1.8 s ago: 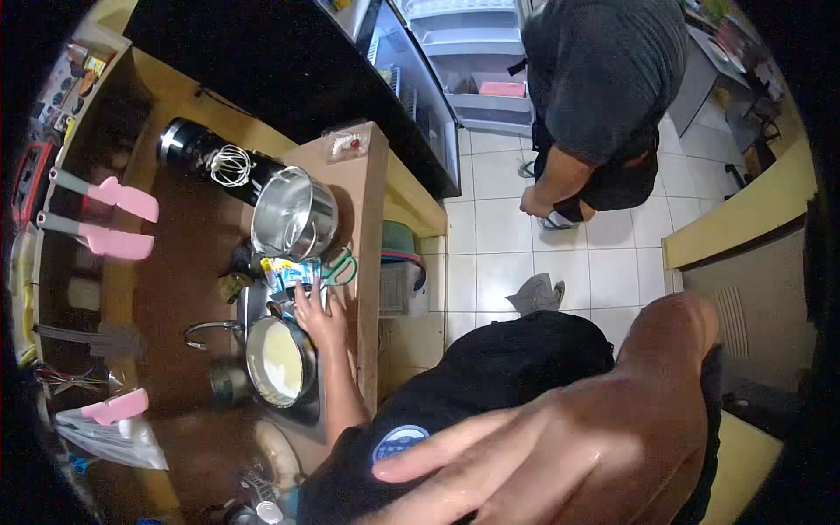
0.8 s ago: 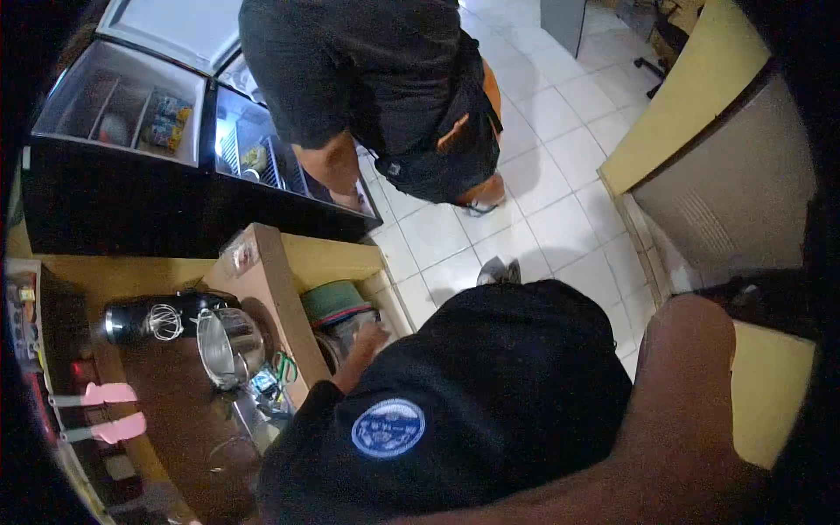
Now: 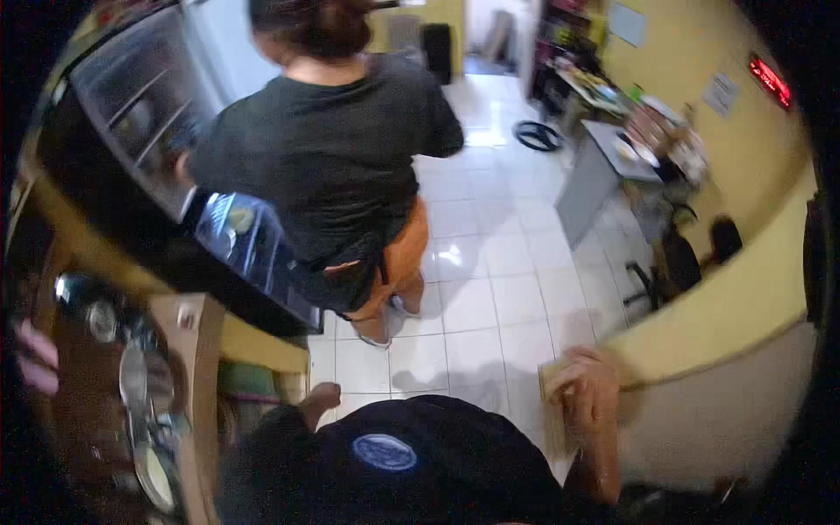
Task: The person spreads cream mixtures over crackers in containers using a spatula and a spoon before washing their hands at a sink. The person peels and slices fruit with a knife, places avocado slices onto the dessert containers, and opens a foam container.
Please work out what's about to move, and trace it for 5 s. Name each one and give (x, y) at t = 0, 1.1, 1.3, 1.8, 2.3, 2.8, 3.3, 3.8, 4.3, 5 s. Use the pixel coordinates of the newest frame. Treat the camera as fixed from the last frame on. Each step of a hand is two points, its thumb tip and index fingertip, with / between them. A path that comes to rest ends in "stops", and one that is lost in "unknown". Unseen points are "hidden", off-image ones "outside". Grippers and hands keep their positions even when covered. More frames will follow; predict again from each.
small kitchen knife: hidden hidden hidden hidden (279, 125) (279, 125) (278, 125) (268, 131) (282, 141) (284, 148)
left hand: (338, 399)/(336, 398) (469, 254)/(470, 251) (472, 229)/(471, 228) (470, 204)/(463, 207) (409, 168)/(407, 171) (327, 112)/(323, 112) (284, 114)/(281, 116) (276, 120)/(271, 120) (289, 127)/(280, 132) (290, 133)/(284, 140)
right hand: (568, 391)/(555, 389) (599, 230)/(596, 232) (584, 206)/(584, 208) (543, 140)/(544, 140) (485, 108)/(484, 112) (435, 99)/(437, 103) (343, 87)/(340, 88) (304, 97)/(301, 99) (283, 129)/(279, 130) (283, 131)/(279, 132)

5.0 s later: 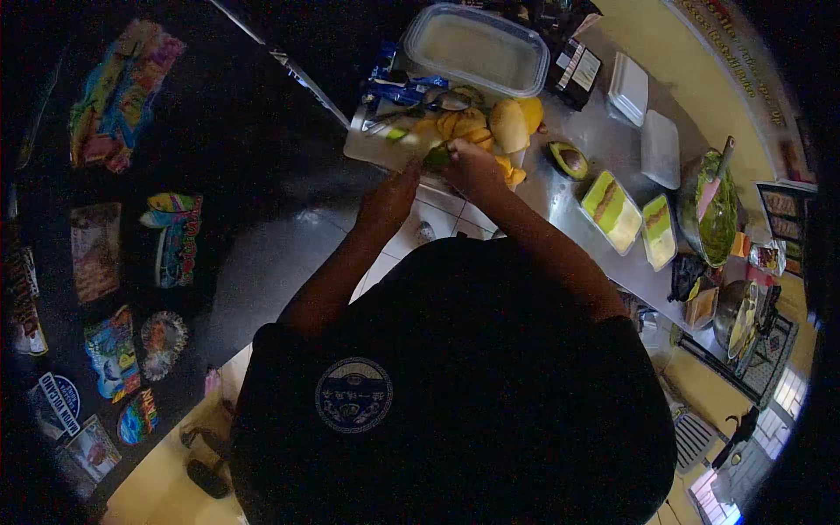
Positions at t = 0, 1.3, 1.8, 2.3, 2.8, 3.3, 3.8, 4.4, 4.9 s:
small kitchen knife: (423, 156) (432, 139) (431, 161) (440, 153) (442, 162) (421, 159) (422, 151) (445, 157) (440, 156)
small peeled avocado chunk: (437, 159) (453, 157) (453, 157) (451, 158) (461, 160) (471, 162) (471, 162) (461, 161) (452, 160)
thin avocado slice: hidden hidden hidden hidden hidden (601, 180) (598, 195) (601, 202) (601, 202)
left hand: (414, 185)/(412, 163) (427, 179)/(427, 150) (421, 191)/(423, 165) (425, 181)/(432, 157) (423, 189)/(435, 170) (412, 193)/(418, 167) (428, 185)/(432, 161) stops
right hand: (443, 167)/(455, 153) (606, 220)/(604, 210) (487, 183)/(492, 163) (455, 170)/(474, 157) (449, 158)/(449, 141) (610, 182)/(606, 173) (608, 185)/(609, 172) (458, 170)/(476, 164) (453, 172)/(474, 163)

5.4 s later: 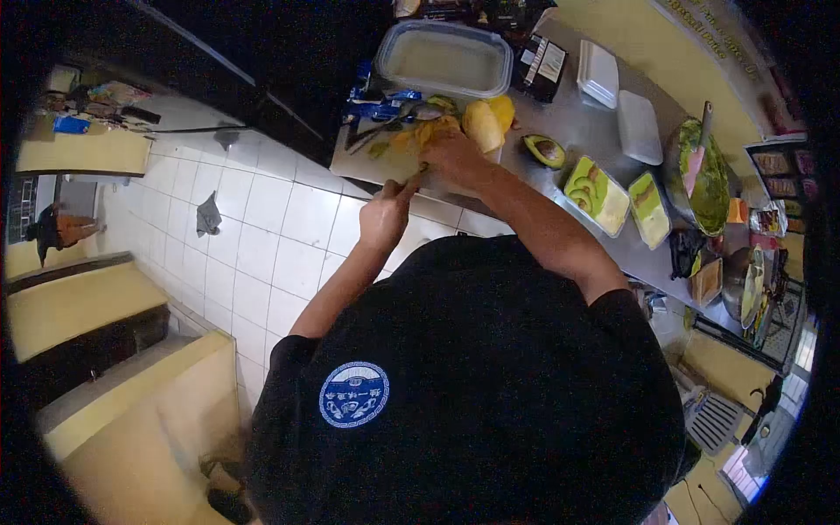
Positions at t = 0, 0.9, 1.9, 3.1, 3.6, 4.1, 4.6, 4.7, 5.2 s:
small kitchen knife: (423, 171) (422, 156) (377, 161) (415, 194) (414, 194) (432, 192) (462, 164) (453, 175) (465, 172)
dark-skinned avocado half: (542, 151) (542, 151) (542, 150) (485, 165) (466, 159) (468, 167) (465, 163) (473, 160) (470, 173)
small peeled avocado chunk: (436, 165) (453, 165) (379, 148) stops
brown avocado pit: (546, 148) (546, 148) hidden hidden (472, 160) (472, 169) hidden hidden hidden
left hand: (404, 197)/(417, 177) (423, 186)/(425, 160) (369, 198)/(371, 170) (407, 232)/(395, 216) (411, 220)/(397, 209) (426, 213)/(410, 203) (444, 205)/(425, 196) (441, 209)/(421, 203) (450, 209)/(436, 192)
right hand: (435, 166)/(426, 158) (597, 172)/(593, 159) (553, 156)/(560, 132) (501, 172)/(491, 157) (456, 197)/(473, 127) (462, 204)/(472, 131) (464, 172)/(480, 124) (475, 164)/(488, 122) (496, 159)/(470, 170)

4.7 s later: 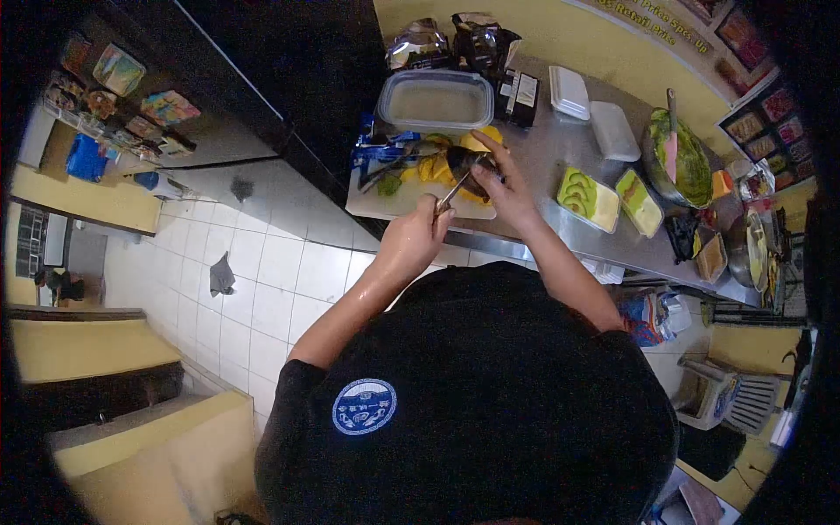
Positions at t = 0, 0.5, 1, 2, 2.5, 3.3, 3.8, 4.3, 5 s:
small kitchen knife: (457, 186) (467, 188) (464, 189) (434, 159) (414, 173) stops
dark-skinned avocado half: (471, 169) (471, 185) (485, 174) (523, 183) (530, 218) (602, 257) (584, 256) (570, 231) (529, 194)
avocado end piece with skin: hidden hidden (467, 162) (451, 183) stops
left hand: (451, 212)/(433, 211) (458, 218)/(444, 207) (450, 217)/(442, 204) (425, 185)/(416, 164) (537, 222)/(533, 212) (615, 259)/(606, 240) (596, 259)/(589, 241) (564, 241)/(555, 214) (395, 163)/(392, 159)
right hand: (473, 170)/(478, 135) (490, 168)/(470, 182) (507, 157)/(478, 167) (538, 167)/(526, 162) (602, 225)/(597, 216) (672, 291)/(659, 286) (630, 266)/(616, 270) (574, 228)/(560, 216) (547, 185)/(524, 178)

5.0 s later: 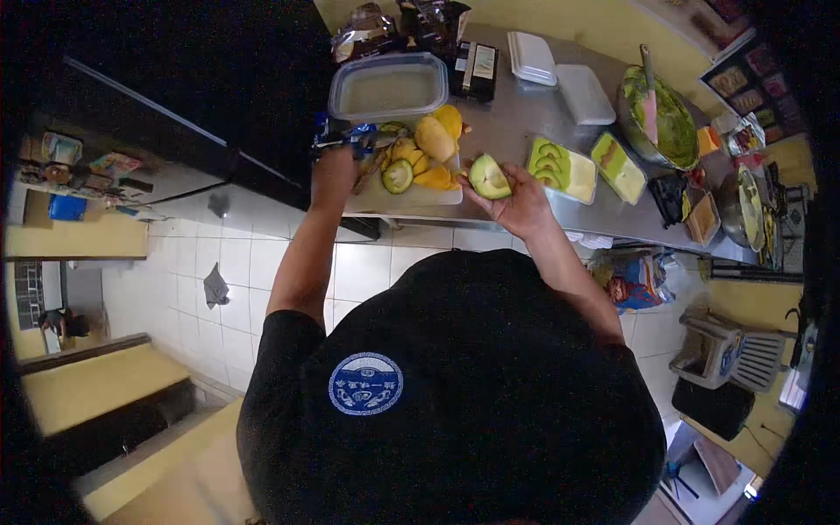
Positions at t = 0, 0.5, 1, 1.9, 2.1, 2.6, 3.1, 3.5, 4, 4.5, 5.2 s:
dark-skinned avocado half: (490, 177) (475, 167) (468, 167) (484, 153) (482, 154) (482, 153) (493, 148) (500, 147) (482, 155) (410, 230) (430, 183)
metal spoon: (351, 153) (354, 145) (377, 147) (449, 138) (451, 139) (455, 147) (471, 173) (474, 172) (452, 182) (363, 202) (349, 159)
large peeled avocado chunk: hidden hidden hidden hidden hidden hidden hidden hidden (473, 149) (370, 177) (385, 193)
left hand: (351, 161)/(348, 157) (338, 157)/(335, 157) (364, 175)/(370, 166) (413, 191)/(433, 154) (415, 191)/(436, 154) (433, 195)/(443, 158) (458, 206)/(470, 173) (465, 205)/(474, 172) (443, 206)/(458, 187) (359, 223)/(366, 207) (345, 195)/(344, 166)
right hand: (507, 166)/(482, 161) (493, 159)/(466, 152) (473, 170)/(463, 165) (508, 141)/(486, 133) (507, 142)/(486, 134) (510, 133)/(486, 128) (527, 123)/(491, 109) (540, 112)/(487, 108) (515, 132)/(482, 132) (388, 217)/(386, 202) (426, 161)/(421, 155)

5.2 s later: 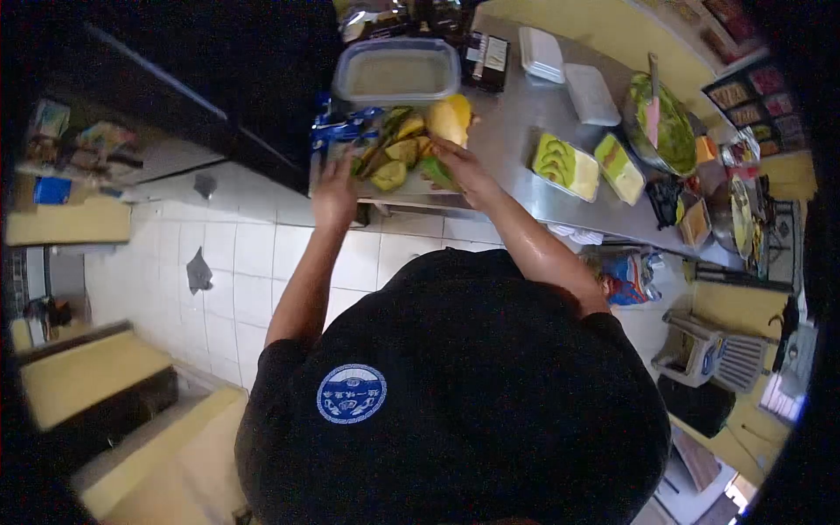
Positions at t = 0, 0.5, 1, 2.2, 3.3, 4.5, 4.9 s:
small kitchen knife: (373, 147) hidden hidden (336, 182) (350, 172) (344, 188) (354, 182)
dark-skinned avocado half: (438, 172) (603, 271) (686, 284) hidden hidden hidden hidden
large peeled avocado chunk: (388, 175) (388, 175) (388, 175) (367, 173) (366, 169) (356, 169) (374, 168)
left hand: (348, 179)/(349, 149) (381, 159)/(378, 143) (345, 152)/(336, 140) (348, 205)/(343, 210) (348, 198)/(342, 177) (348, 205)/(350, 184) (347, 205)/(350, 185)
right hand: (437, 149)/(430, 143) (616, 255)/(600, 252) (688, 287)/(675, 282) (375, 191)/(368, 163) (363, 184)/(377, 153) (360, 179)/(349, 154) (385, 135)/(375, 126)

